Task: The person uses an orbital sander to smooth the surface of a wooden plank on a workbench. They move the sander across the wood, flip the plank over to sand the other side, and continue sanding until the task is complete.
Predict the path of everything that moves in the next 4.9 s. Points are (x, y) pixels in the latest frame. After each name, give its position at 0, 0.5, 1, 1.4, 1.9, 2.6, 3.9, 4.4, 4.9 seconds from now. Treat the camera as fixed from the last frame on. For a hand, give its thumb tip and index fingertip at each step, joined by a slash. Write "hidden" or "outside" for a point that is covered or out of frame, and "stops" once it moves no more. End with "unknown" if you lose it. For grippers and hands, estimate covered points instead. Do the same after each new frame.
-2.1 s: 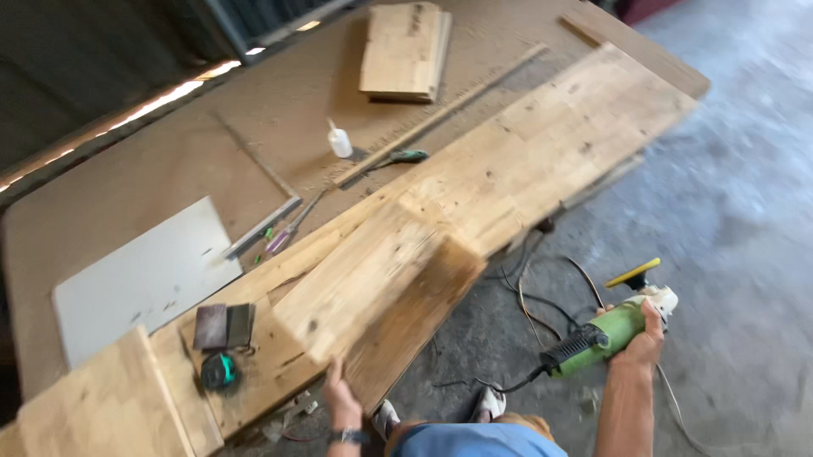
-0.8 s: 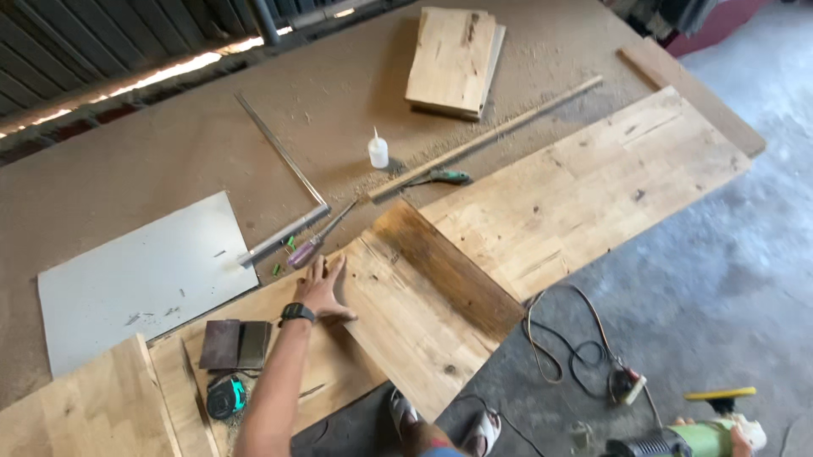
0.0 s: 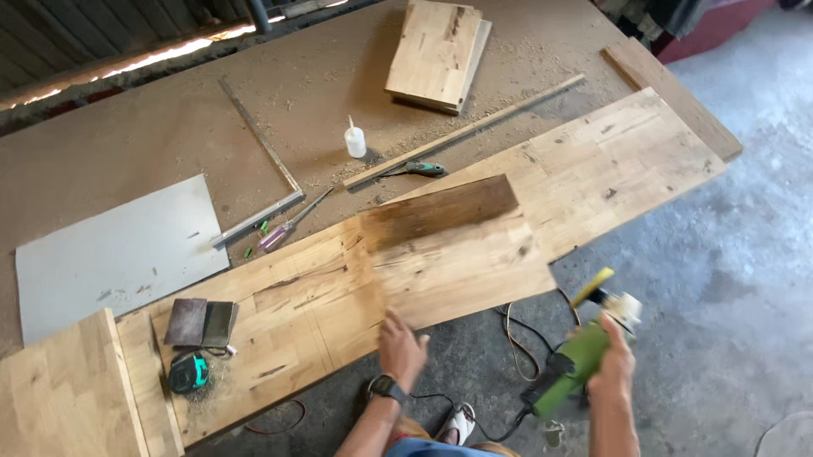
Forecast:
green sander with yellow disc: (588, 345) (421, 246) (392, 228) (434, 209) (511, 187) (478, 204) (485, 199) (536, 195) (465, 213)
left hand: (427, 334)/(387, 308) (392, 329)/(413, 301) (400, 329)/(409, 298) (393, 325)/(410, 295) (403, 326)/(415, 292) (401, 330)/(414, 295) (403, 323)/(414, 294) (404, 326)/(416, 293) (401, 330)/(414, 297)
right hand: (600, 314)/(599, 319) (400, 242)/(426, 217) (374, 230)/(399, 200) (414, 209)/(440, 187) (490, 179)/(521, 159) (455, 190)/(489, 172) (467, 198)/(495, 174) (515, 178)/(568, 162) (440, 202)/(475, 184)

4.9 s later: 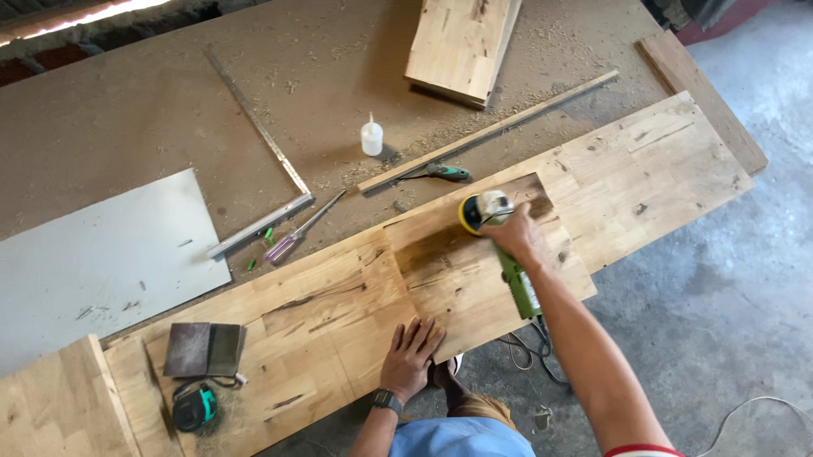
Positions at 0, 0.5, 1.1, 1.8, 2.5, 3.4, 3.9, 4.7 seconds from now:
green sander with yellow disc: (507, 244) (425, 278) (513, 232) (556, 208) (431, 247) (504, 225) (575, 207) (471, 263)
right hand: (480, 230)/(518, 210) (405, 279)/(430, 245) (492, 231)/(527, 202) (534, 189)/(582, 169) (407, 239)/(441, 206) (482, 215)/(512, 194) (552, 183)/(610, 173) (442, 252)/(477, 229)

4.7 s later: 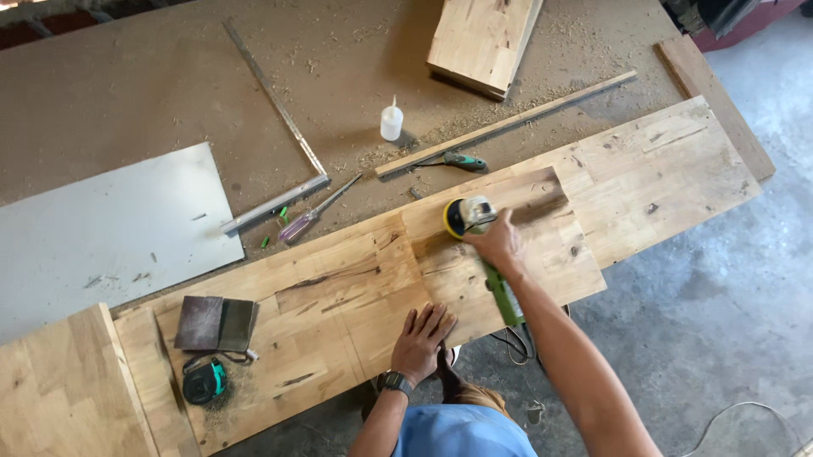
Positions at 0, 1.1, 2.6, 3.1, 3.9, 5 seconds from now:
green sander with yellow disc: (490, 251) (558, 234) (450, 268) (546, 232) (565, 253) (506, 255)
right hand: (463, 239)/(498, 217) (537, 234)/(571, 212) (430, 270)/(459, 235) (518, 225)/(567, 196) (542, 232)/(579, 226) (482, 257)/(518, 222)

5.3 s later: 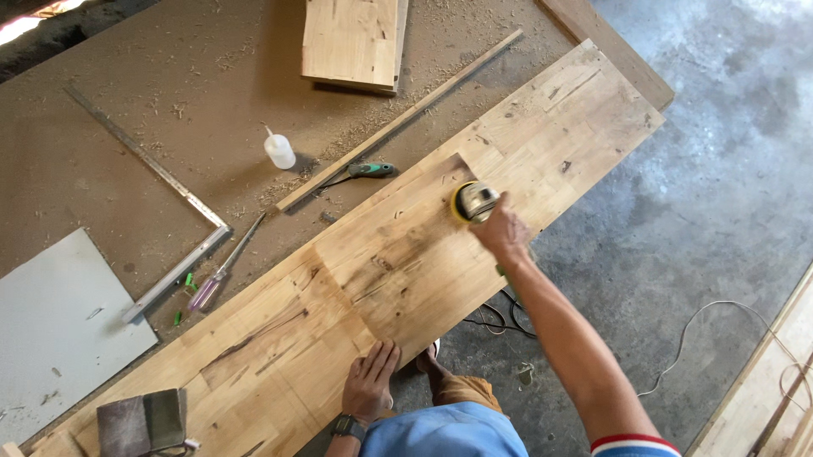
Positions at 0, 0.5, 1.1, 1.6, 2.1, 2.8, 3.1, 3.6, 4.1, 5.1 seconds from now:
green sander with yellow disc: (492, 226) (510, 235) (399, 303) (409, 269) (496, 201) (439, 235) (388, 283) (400, 253) (497, 190) (491, 194)
left hand: (382, 369)/(398, 349) (388, 366)/(400, 348) (379, 370)/(395, 354) (383, 371)/(396, 353) (386, 364)/(399, 350) (384, 370)/(396, 350) (382, 371)/(393, 353) (382, 369)/(395, 351) (386, 372)/(398, 348) (372, 286)/(345, 270)
right hand: (474, 227)/(500, 201) (485, 219)/(520, 207) (370, 300)/(404, 264) (393, 278)/(405, 237) (472, 191)/(513, 161) (405, 225)/(439, 202) (355, 286)/(381, 249) (383, 265)/(398, 219) (475, 182)/(504, 155) (467, 183)/(507, 149)

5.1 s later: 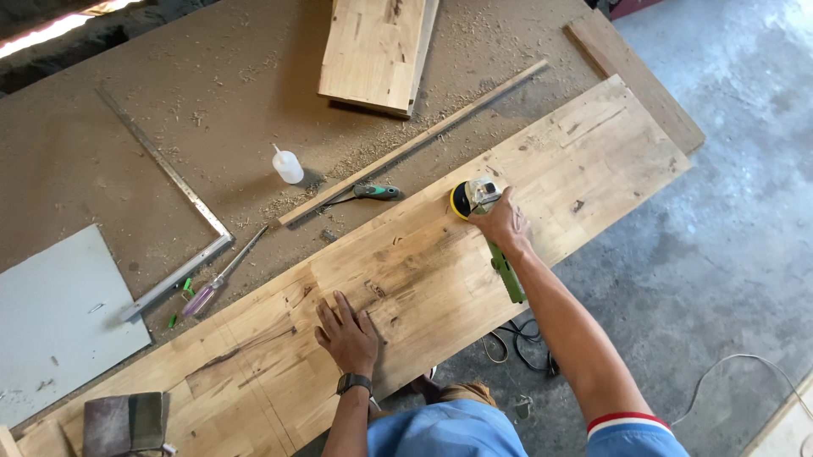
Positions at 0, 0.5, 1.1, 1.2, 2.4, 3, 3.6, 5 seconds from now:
green sander with yellow disc: (493, 230) (500, 260) (473, 243) (477, 240) (372, 325) (442, 277) (489, 238) (493, 244)
left hand: (362, 311)/(336, 293) (360, 313)/(334, 295) (359, 312)/(333, 294) (359, 312)/(333, 294) (354, 409)/(347, 385) (362, 406)/(351, 383) (386, 394)/(357, 366) (371, 396)/(347, 368)
right hand: (468, 217)/(514, 185) (472, 243)/(509, 231) (450, 240)/(479, 211) (451, 238)/(483, 204) (330, 330)/(372, 278) (401, 271)/(455, 226) (461, 225)/(506, 195) (465, 232)/(512, 196)

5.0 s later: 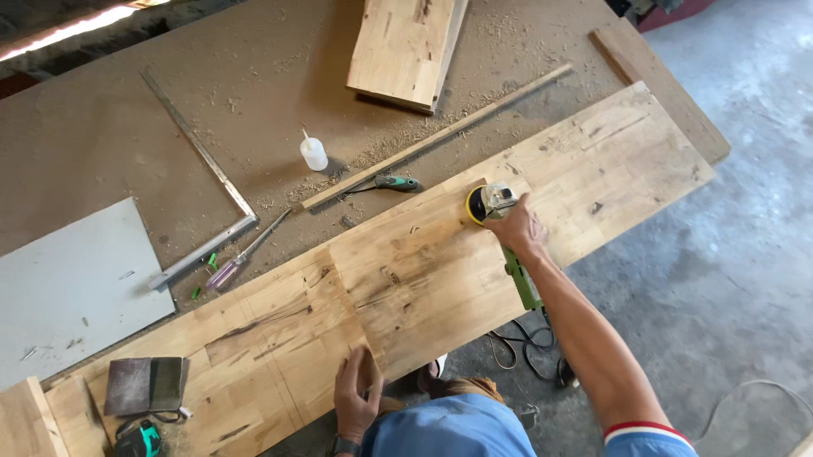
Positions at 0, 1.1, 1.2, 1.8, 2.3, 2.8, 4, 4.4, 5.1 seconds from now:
green sander with yellow disc: (509, 236) (491, 246) (499, 242) (494, 242) (485, 243) (455, 255) (391, 325) (409, 314) (466, 273)
left hand: (381, 376)/(360, 348) (383, 323)/(350, 300) (383, 323)/(350, 300) (382, 322)/(349, 299) (377, 322)/(349, 299) (370, 320)/(347, 302) (293, 390)/(284, 369) (298, 389)/(288, 369) (307, 383)/(294, 362)
right hand: (483, 222)/(531, 190) (463, 239)/(504, 204) (475, 232)/(515, 197) (460, 230)/(504, 197) (447, 235)/(496, 198) (431, 252)/(454, 218) (363, 321)/(390, 291) (380, 310)/(413, 266) (437, 264)/(472, 235)

